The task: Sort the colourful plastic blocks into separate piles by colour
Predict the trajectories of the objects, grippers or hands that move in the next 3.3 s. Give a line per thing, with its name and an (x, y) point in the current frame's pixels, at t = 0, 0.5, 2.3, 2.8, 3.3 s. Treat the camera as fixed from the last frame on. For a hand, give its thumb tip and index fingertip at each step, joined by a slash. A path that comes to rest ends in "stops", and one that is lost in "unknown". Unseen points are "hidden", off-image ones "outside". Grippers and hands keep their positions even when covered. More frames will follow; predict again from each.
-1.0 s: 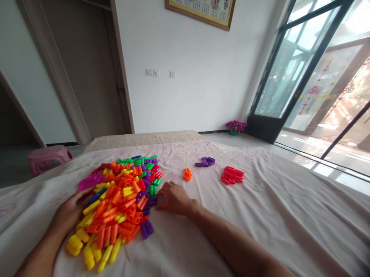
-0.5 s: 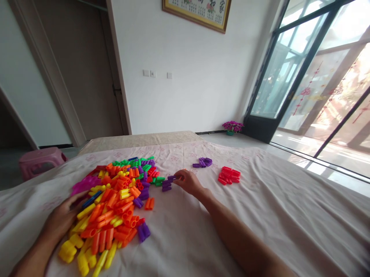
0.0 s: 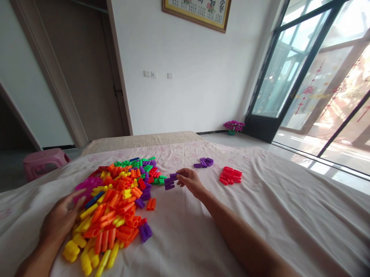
purple plastic block cluster: (170, 182) (153, 193) (202, 165) stops
green plastic block: (160, 180) (160, 180) (160, 180) (160, 180) (169, 172)
left hand: (84, 193)/(82, 191) (153, 195)/(153, 188) unknown
right hand: (175, 176)/(177, 175) (162, 185)/(163, 184) (201, 164)/(201, 165) (177, 176)/(175, 171) (169, 177)/(171, 171)

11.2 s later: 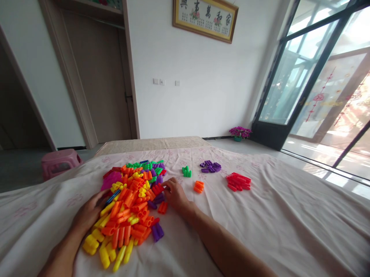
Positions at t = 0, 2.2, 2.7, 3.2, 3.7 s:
purple plastic block: (159, 199) (160, 198) (170, 185) hidden hidden
right hand: (167, 191)/(160, 186) (164, 200)/(161, 196) (174, 189)/(172, 184) unknown

